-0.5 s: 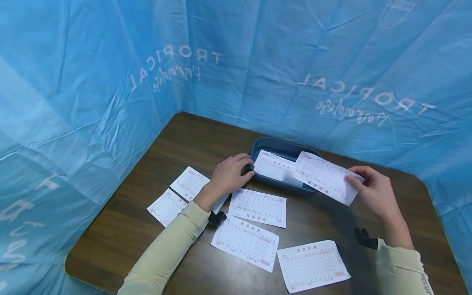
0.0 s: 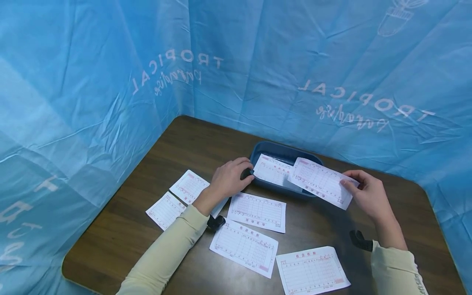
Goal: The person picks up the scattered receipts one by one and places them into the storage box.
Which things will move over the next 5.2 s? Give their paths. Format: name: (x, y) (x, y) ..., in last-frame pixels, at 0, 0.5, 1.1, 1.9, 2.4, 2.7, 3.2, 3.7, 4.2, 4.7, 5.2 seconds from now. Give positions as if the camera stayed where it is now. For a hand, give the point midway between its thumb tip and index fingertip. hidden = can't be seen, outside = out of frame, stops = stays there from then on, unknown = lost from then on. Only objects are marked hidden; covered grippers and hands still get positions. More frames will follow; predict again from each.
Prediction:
white receipt with red print: (323, 183) (319, 175) (317, 173) (308, 170) (298, 168) (292, 169) (282, 173) stops
right hand: (344, 177) (341, 170) (338, 168) (329, 164) (318, 162) (312, 163) (302, 171) (296, 171) (297, 167) (304, 171) (308, 183)

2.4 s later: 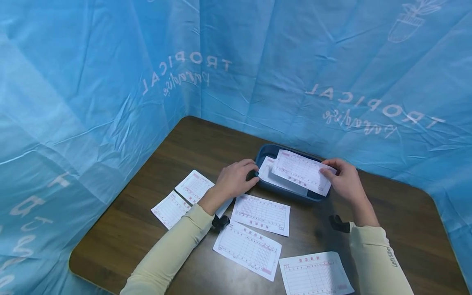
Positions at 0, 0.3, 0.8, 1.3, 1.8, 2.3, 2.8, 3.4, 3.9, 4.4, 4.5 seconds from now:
white receipt with red print: (303, 172) (297, 172) (287, 177) stops
right hand: (324, 166) (317, 168) (307, 175) (301, 174) (302, 171) (309, 175) (313, 187) (317, 198) (321, 209) (323, 222) (324, 225)

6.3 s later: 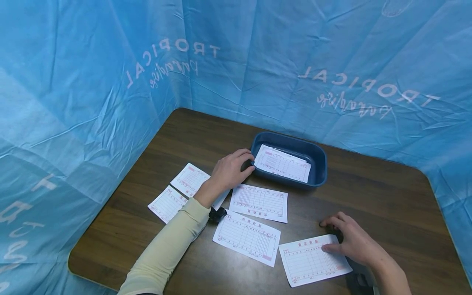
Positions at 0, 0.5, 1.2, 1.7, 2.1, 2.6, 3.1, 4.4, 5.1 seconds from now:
white receipt with red print: (315, 260) (315, 258) (316, 257) (315, 254) (316, 250) (317, 244) (319, 239) (323, 228) (326, 218)
right hand: (322, 238) (325, 242) (327, 246) (327, 245) (332, 242) (335, 239) (339, 234) (343, 224) (347, 214)

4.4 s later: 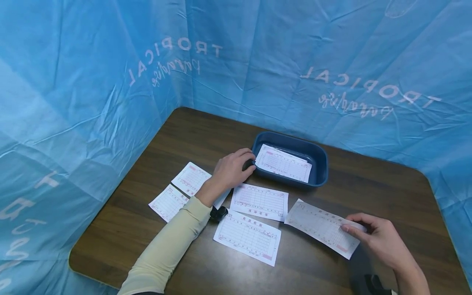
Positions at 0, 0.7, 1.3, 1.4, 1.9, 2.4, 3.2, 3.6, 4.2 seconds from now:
white receipt with red print: (324, 228) (328, 218) (329, 210) (329, 209) (328, 203) (325, 199) (321, 191) (317, 182) (317, 178)
right hand: (344, 224) (348, 215) (350, 207) (349, 206) (349, 200) (345, 196) (341, 188) (338, 179) (336, 175)

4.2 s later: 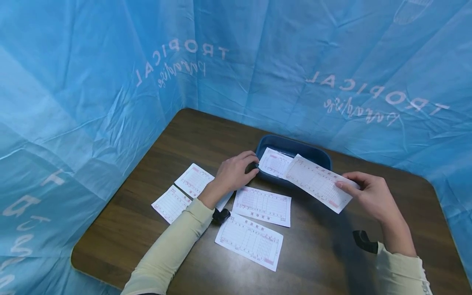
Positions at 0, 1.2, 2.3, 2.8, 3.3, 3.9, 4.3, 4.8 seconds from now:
white receipt with red print: (321, 183) (315, 174) (310, 165) (303, 164) (294, 170) stops
right hand: (340, 180) (333, 172) (328, 161) (319, 161) (310, 168) (309, 163) (319, 159) (333, 165)

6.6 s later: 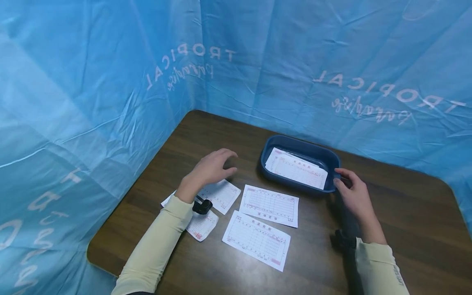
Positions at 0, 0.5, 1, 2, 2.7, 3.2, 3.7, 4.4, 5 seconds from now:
white receipt with red print: (220, 194) (220, 194) (220, 194) (216, 191) (219, 184) (219, 179) (221, 172) (230, 165) (238, 157)
left hand: (238, 163) (221, 164) (204, 166) (201, 173) (202, 164) (199, 158) (200, 152) (206, 144) (213, 138)

